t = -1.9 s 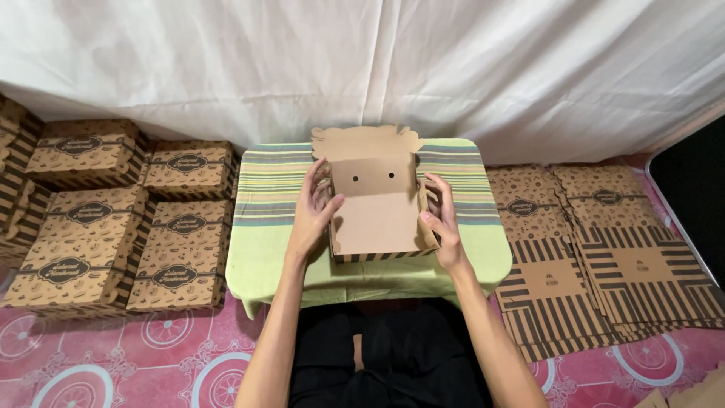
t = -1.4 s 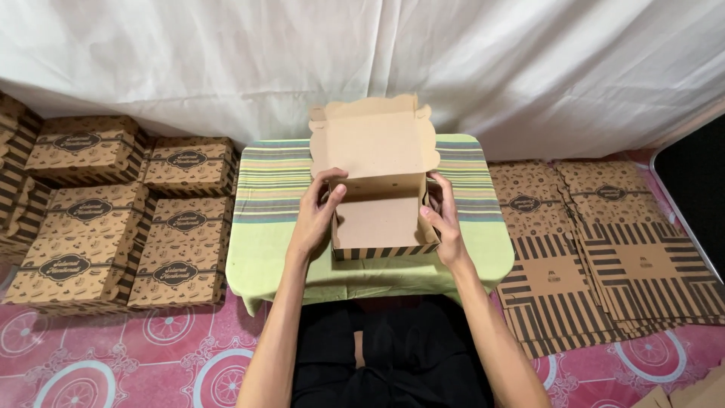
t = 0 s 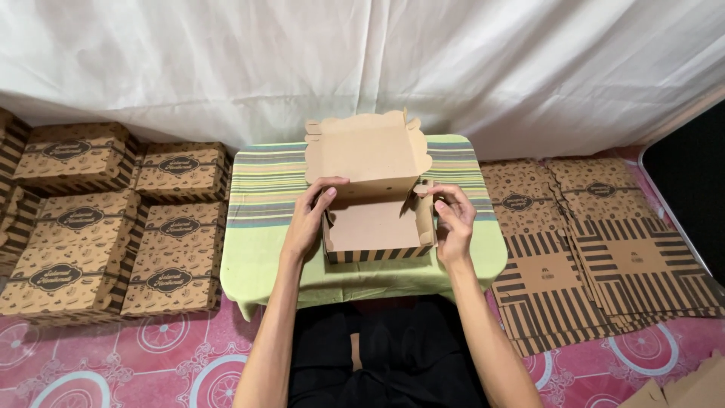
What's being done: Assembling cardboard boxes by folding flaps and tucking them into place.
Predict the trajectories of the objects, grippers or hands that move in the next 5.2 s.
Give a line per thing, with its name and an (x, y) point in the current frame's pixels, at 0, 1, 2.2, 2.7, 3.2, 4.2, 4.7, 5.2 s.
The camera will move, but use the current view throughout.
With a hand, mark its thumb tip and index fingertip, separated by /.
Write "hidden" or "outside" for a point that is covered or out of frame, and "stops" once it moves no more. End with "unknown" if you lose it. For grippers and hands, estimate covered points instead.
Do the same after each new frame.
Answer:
right hand: (438, 205)/(432, 193) (423, 194)/(412, 174) (415, 197)/(412, 182) (415, 195)/(407, 186) (416, 196)/(410, 187) (419, 197)/(412, 192) stops

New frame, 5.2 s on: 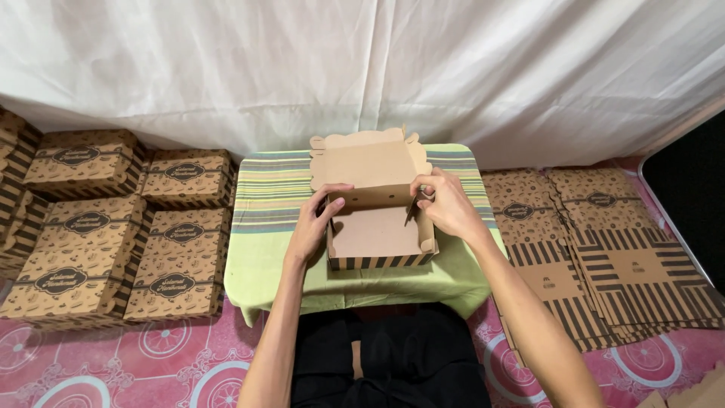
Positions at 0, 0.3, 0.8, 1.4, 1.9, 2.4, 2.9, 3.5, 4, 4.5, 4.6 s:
right hand: (420, 206)/(415, 199) (420, 208)/(416, 200) (421, 208)/(413, 202) (420, 207)/(414, 197) (418, 204)/(414, 198) (420, 205)/(414, 205) (419, 208)/(419, 201) (420, 199)/(414, 198) (422, 204)/(413, 198) (422, 190)/(436, 173) (422, 191)/(435, 171)

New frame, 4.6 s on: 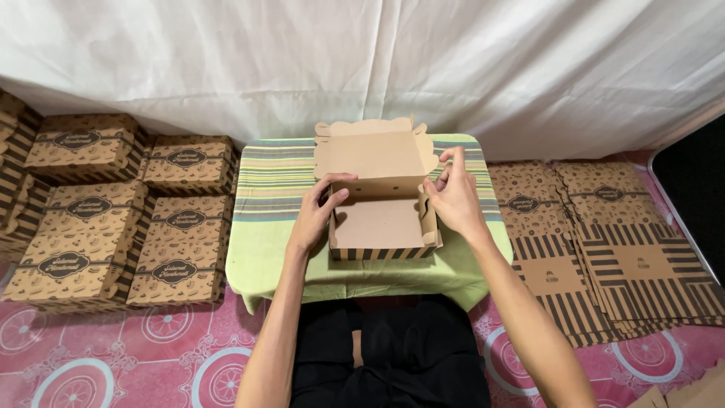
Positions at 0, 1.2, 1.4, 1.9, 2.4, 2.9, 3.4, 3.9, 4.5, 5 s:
brown striped cardboard box: (378, 190) (378, 191) (378, 190) (379, 188) (378, 187) (415, 163) (402, 186) (393, 199) stops
left hand: (349, 192)/(357, 179) (349, 187)/(344, 157) (349, 188)/(345, 158) (340, 180)/(336, 154) (304, 187)/(288, 163) (311, 172)/(318, 163) (356, 198)/(332, 155) (349, 201)/(336, 149) stops
right hand: (428, 181)/(442, 161) (431, 192)/(431, 154) (433, 194)/(431, 155) (428, 193)/(425, 156) (433, 191)/(421, 132) (375, 163)/(365, 157) (436, 190)/(427, 182) (438, 206)/(444, 181) (439, 176)/(448, 151) (436, 181)/(445, 156)

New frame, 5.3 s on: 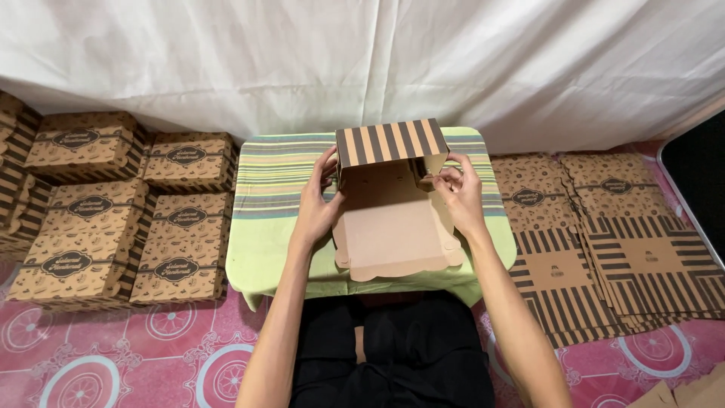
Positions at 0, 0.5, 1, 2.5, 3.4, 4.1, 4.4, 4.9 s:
right hand: (436, 180)/(442, 157) (426, 185)/(437, 167) (420, 184)/(442, 154) (425, 186)/(443, 152) (427, 188)/(442, 150) stops

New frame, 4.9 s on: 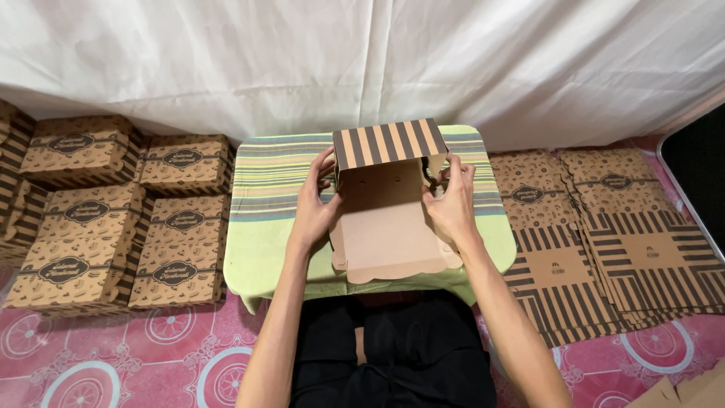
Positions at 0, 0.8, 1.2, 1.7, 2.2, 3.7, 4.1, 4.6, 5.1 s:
left hand: (345, 196)/(334, 145) (418, 188)/(418, 172) (426, 184)/(418, 185) (422, 193)/(423, 176) (419, 177)/(417, 172) (334, 193)/(333, 195) (343, 195)/(332, 185) (343, 265)/(344, 251) (351, 268)/(347, 243)
right hand: (424, 191)/(441, 158) (435, 196)/(439, 162) (429, 192)/(447, 168) (432, 190)/(449, 167) (424, 186)/(438, 188) (424, 180)/(434, 191) (427, 185)/(438, 187) (459, 259)/(463, 265) (444, 247)/(453, 253)

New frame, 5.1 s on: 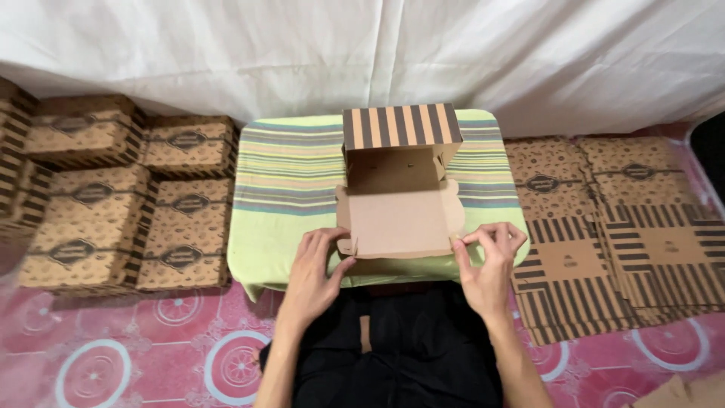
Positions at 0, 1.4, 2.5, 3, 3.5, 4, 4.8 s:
brown striped cardboard box: (400, 185) (400, 175) stops
left hand: (355, 261)/(351, 236) (346, 240)/(335, 210) (355, 230)/(343, 187) (354, 228)/(342, 190) (354, 226)/(341, 192) (355, 229)/(350, 204) (353, 235)/(360, 232)
right hand: (453, 241)/(462, 248) (350, 249)/(349, 238) (356, 234)/(352, 223) (355, 234)/(352, 226) (369, 227)/(368, 232) (362, 228)/(360, 234) (366, 228)/(367, 237)

